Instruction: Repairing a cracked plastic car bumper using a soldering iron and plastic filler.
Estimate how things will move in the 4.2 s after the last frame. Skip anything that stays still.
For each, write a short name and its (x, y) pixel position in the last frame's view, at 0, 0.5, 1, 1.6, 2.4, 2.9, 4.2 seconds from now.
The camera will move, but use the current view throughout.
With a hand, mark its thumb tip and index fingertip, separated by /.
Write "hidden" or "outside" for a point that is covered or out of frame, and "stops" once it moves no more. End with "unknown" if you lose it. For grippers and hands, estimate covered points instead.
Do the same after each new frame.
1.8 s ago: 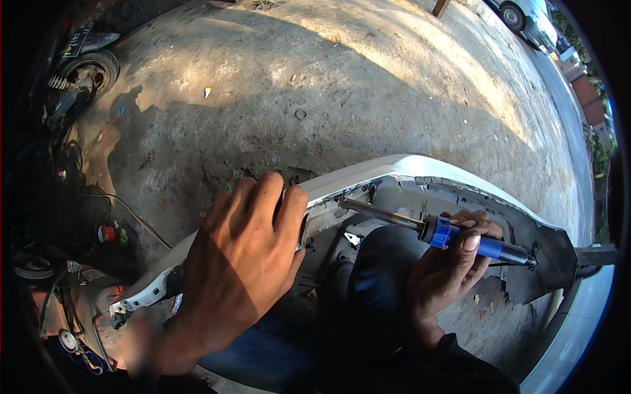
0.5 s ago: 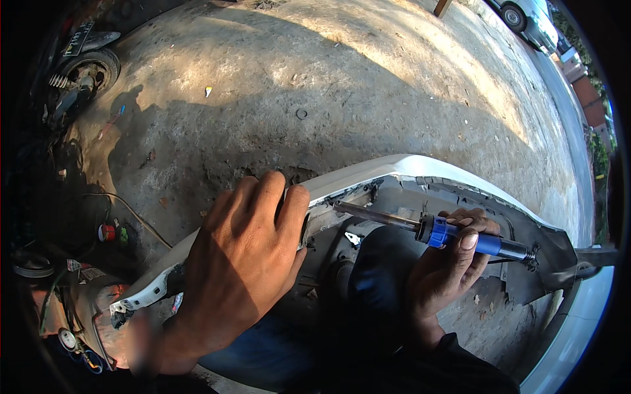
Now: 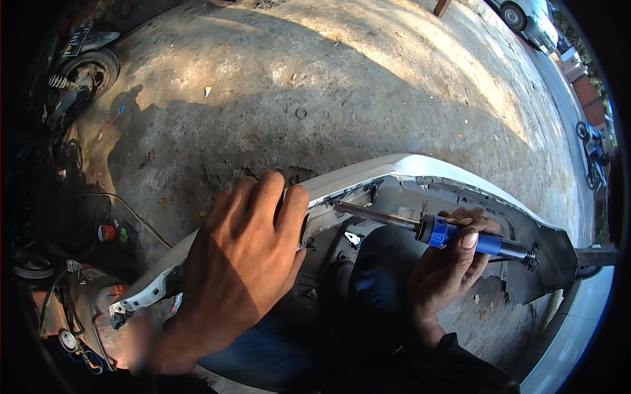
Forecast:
blue-handled soldering iron: (436, 231) (438, 231) (440, 231) (444, 228) (455, 217) (457, 210) (460, 195)
white plastic car bumper: (380, 174) (380, 174) (380, 174) (382, 176) (378, 181) (378, 181) (365, 185)

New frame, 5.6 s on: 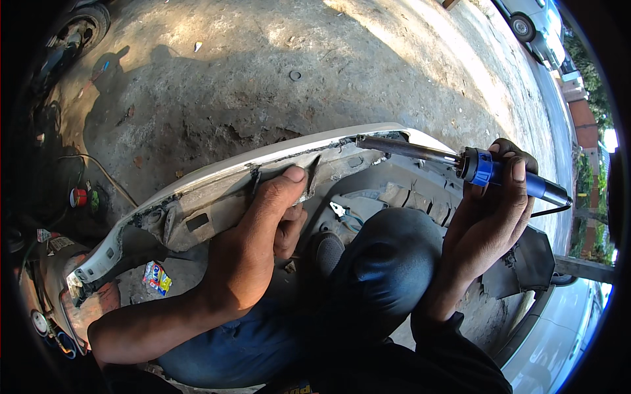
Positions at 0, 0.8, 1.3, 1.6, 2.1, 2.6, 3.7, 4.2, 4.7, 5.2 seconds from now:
blue-handled soldering iron: (478, 166) (478, 169) (479, 168) (479, 169) (479, 166) (479, 168) (477, 170) (476, 172) (473, 157) (439, 166)
white plastic car bumper: (381, 139) (382, 138) (382, 138) (382, 137) (382, 138) (382, 138) (383, 138) (384, 137) (393, 136) (394, 136)
left hand: (295, 179)/(298, 204) (297, 178)/(289, 213) (292, 174)/(301, 207) (291, 175)/(312, 203) (291, 174)/(305, 210) (290, 173)/(306, 210) (294, 173)/(295, 218) (293, 175)/(289, 220) (297, 174)/(283, 220) (291, 180)/(277, 220)
right hand: (525, 170)/(512, 148) (524, 175)/(510, 150) (525, 173)/(511, 149) (525, 174)/(510, 151) (523, 170)/(510, 148) (521, 170)/(510, 151) (522, 176)/(512, 156) (521, 171)/(511, 162) (507, 158)/(489, 148) (478, 165)/(459, 157)

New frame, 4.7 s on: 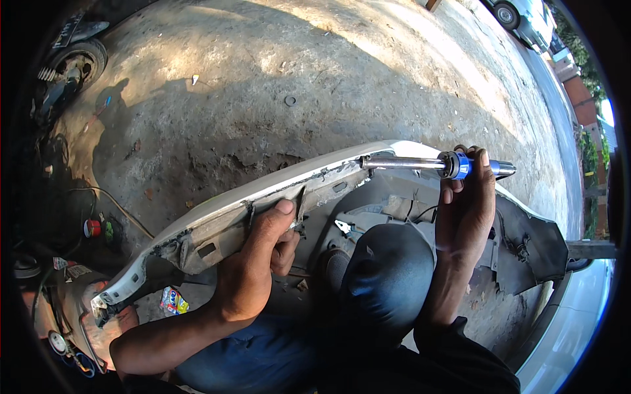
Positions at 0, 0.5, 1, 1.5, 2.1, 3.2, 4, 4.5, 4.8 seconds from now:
blue-handled soldering iron: (456, 164) (423, 178) (424, 178) (429, 188) stops
right hand: (490, 159)/(472, 152) (460, 172)/(442, 166) (460, 174)/(444, 166) (464, 184)/(454, 176) stops

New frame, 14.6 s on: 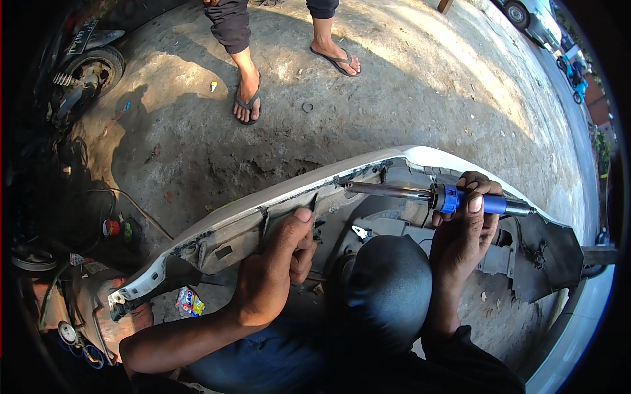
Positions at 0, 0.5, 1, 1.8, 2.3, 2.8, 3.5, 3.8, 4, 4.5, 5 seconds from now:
blue-handled soldering iron: (446, 198) (447, 197) (445, 189) stops
right hand: (478, 199)/(472, 188) (479, 198)/(472, 187) (481, 187)/(470, 176) stops

